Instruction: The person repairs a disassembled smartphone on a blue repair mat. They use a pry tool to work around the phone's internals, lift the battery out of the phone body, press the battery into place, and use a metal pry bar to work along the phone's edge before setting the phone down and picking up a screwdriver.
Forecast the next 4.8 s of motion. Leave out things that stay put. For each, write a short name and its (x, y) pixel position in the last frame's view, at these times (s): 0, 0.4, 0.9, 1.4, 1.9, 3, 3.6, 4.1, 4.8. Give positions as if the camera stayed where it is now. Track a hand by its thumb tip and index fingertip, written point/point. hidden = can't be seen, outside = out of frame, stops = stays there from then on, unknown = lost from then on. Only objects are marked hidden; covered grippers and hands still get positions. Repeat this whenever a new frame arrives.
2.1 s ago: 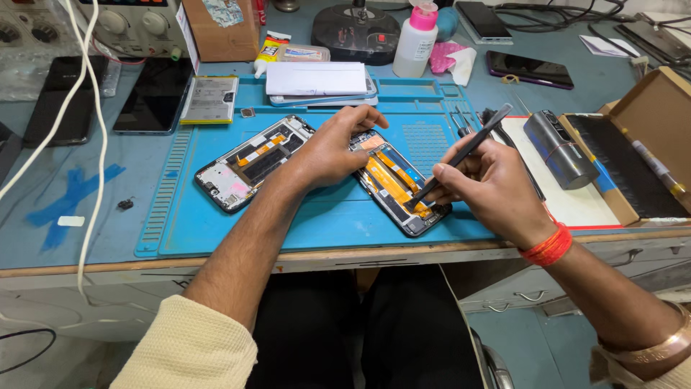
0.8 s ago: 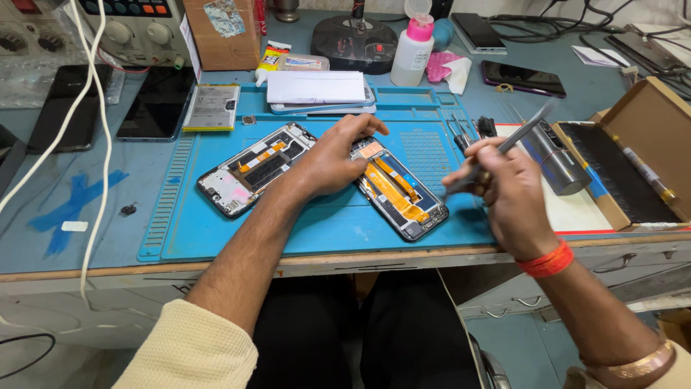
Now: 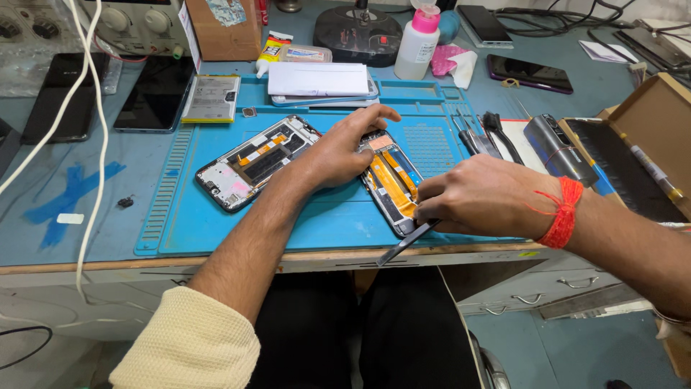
opened phone body with orange flex cables: (393, 182) (392, 181) (395, 183) (397, 183) (404, 190) (399, 189) (402, 188) (399, 189) (406, 193)
black plastic pry tool: (416, 236) (419, 239) (421, 201) (423, 197) (457, 172) (458, 223) (441, 245) (431, 251) (434, 255)
left hand: (368, 156)/(395, 120) (372, 158)/(396, 121) (369, 157)/(397, 122) (371, 152)/(396, 125) (397, 211)/(412, 136) (409, 228)/(428, 146) (407, 223)/(430, 148) (411, 218)/(425, 160) (411, 224)/(439, 157)
right hand: (442, 231)/(414, 219) (442, 235)/(423, 222) (431, 209)/(419, 198) (430, 210)/(418, 198) (452, 192)/(451, 190) (440, 236)/(423, 216) (448, 247)/(423, 221) (441, 255)/(419, 218) (433, 255)/(418, 221)

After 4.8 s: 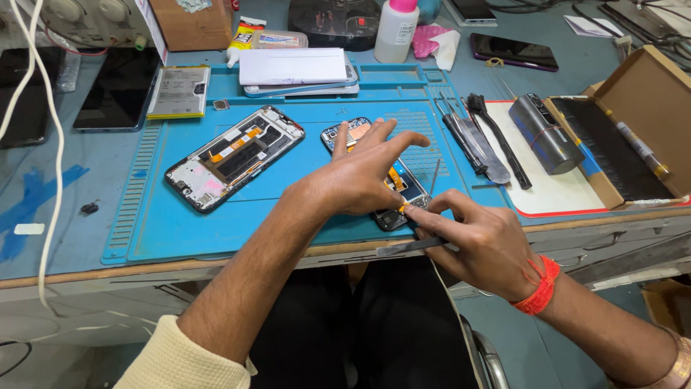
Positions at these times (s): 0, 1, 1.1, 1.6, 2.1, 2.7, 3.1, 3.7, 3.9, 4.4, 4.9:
opened phone body with orange flex cables: (393, 182) (385, 182) (385, 182) (388, 179) (379, 173) (379, 172) (377, 171) stops
black plastic pry tool: (423, 243) (422, 227) (422, 232) (388, 246) (428, 233) (461, 196) (436, 129) (391, 129) (385, 136) (377, 142) (384, 137)
left hand: (400, 213)/(425, 143) (403, 214)/(415, 155) (404, 216)/(416, 157) (407, 212)/(423, 150) (374, 195)/(386, 187) (373, 214)/(392, 211) (383, 209)/(379, 177) (393, 236)/(381, 218) (391, 232)/(390, 213) (389, 232)/(400, 211) (389, 234)/(401, 211)
right hand: (422, 243)/(406, 210) (430, 237)/(407, 206) (431, 240)/(406, 208) (401, 254)/(415, 233) (437, 241)/(403, 203) (446, 199)/(432, 206) (416, 161)/(404, 160) (386, 151)/(382, 148) (385, 155)/(381, 156) (376, 156)/(366, 158) (383, 151)/(383, 155)

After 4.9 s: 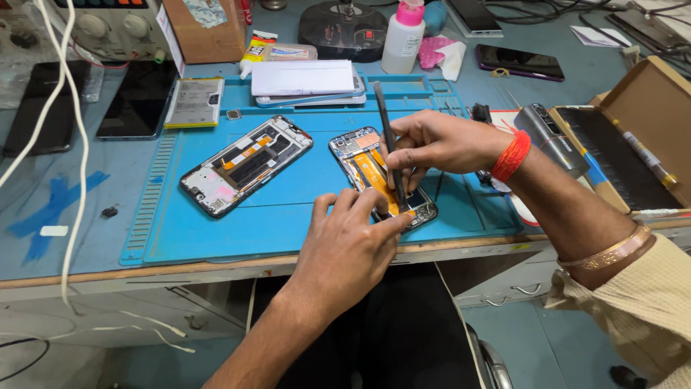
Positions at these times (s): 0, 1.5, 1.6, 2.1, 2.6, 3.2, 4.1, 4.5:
opened phone body with orange flex cables: (379, 176) (383, 175) (384, 176) (385, 182) (387, 181) (373, 204) stops
black plastic pry tool: (391, 146) (418, 100) (424, 98) (446, 124) (417, 153) (372, 153) (418, 140) (412, 155)
left hand: (395, 241)/(407, 219) (395, 248)/(401, 209) (389, 259)/(388, 234) (381, 240)/(387, 207) (301, 202)/(283, 149) (287, 182)/(278, 142) (334, 233)/(333, 173) (335, 233)/(331, 176)
right hand: (389, 160)/(390, 163) (420, 112)/(415, 117) (426, 108)/(420, 111) (444, 138)/(431, 137) (418, 177)/(421, 173) (382, 174)/(378, 164) (427, 145)/(428, 134) (444, 116)/(443, 104)

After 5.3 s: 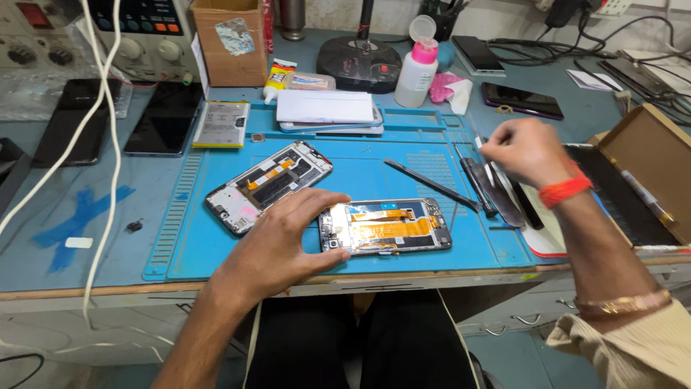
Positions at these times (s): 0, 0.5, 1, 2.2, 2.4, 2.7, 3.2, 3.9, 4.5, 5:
opened phone body with orange flex cables: (385, 226) (385, 226) (385, 227) (371, 227) (370, 229) (381, 227) stops
metal tweezers: (485, 157) (476, 116) (474, 175) (394, 230) (395, 224) (444, 214) (521, 189) (550, 232) (468, 218) (525, 200)
blue protective film strip: (383, 206) (383, 206) (383, 206) (383, 206) (379, 207) (384, 198) (433, 178) (432, 189) (216, 196) (97, 200)
left hand: (349, 256)/(346, 201) (349, 257)/(345, 201) (349, 256)/(344, 201) (348, 255)/(344, 199) (347, 256)/(343, 201) (348, 258)/(344, 201) (346, 258)/(343, 202) (345, 253)/(343, 199) (258, 226)/(266, 208) (85, 197)/(53, 173)
right hand: (486, 150)/(494, 153) (463, 140)/(453, 127) (441, 168)/(444, 156) (378, 230)/(385, 217) (381, 225)/(387, 214) (415, 203)/(422, 196) (488, 176)/(496, 174) (506, 217)/(520, 206) (440, 217)/(442, 206) (509, 199)/(510, 196)

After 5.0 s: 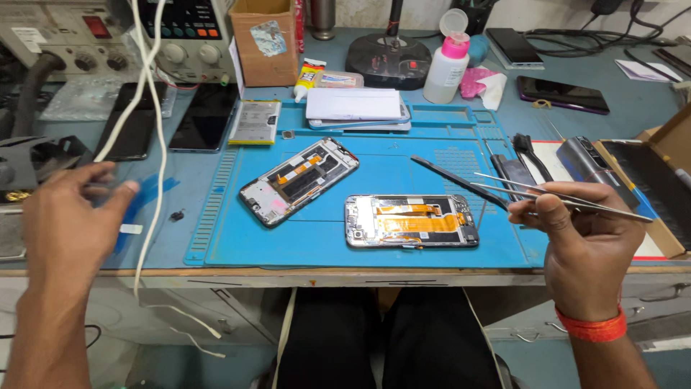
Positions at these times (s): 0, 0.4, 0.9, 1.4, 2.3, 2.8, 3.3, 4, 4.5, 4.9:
metal tweezers: (561, 199) (587, 177) (492, 162) (504, 155) (427, 178) (493, 158) (499, 162) (470, 172) (478, 177) (486, 182)
left hand: (136, 189)/(110, 168) (292, 228)/(289, 185) (381, 262)/(373, 187) (377, 261)/(372, 197) (378, 262)/(371, 212) (374, 266)/(371, 219) (374, 256)/(364, 219) stops
right hand: (543, 198)/(545, 195) (565, 172)/(554, 168) (489, 174)/(494, 165) (493, 157)/(500, 152) (416, 182)/(426, 178) (485, 156)/(493, 155) (490, 152)/(482, 145) (472, 173)/(460, 165) (450, 216)/(419, 210) (429, 219)/(391, 216)

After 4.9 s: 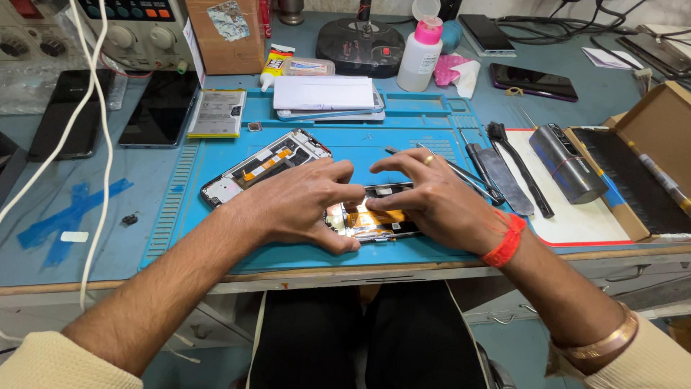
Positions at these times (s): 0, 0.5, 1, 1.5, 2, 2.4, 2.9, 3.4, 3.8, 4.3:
left hand: (353, 252)/(346, 214) (352, 253)/(342, 193) (354, 249)/(340, 206) (354, 249)/(342, 208) (353, 250)/(344, 207) (352, 250)/(343, 206) (363, 246)/(350, 206) (364, 233)/(343, 188) (255, 130)/(210, 78) (206, 104)/(178, 60)
right hand: (406, 211)/(367, 209) (388, 211)/(349, 208) (382, 216)/(347, 211) (379, 218)/(349, 209) (378, 216)/(349, 215) (403, 204)/(371, 195) (447, 189)/(430, 169) (445, 187)/(431, 168) stops

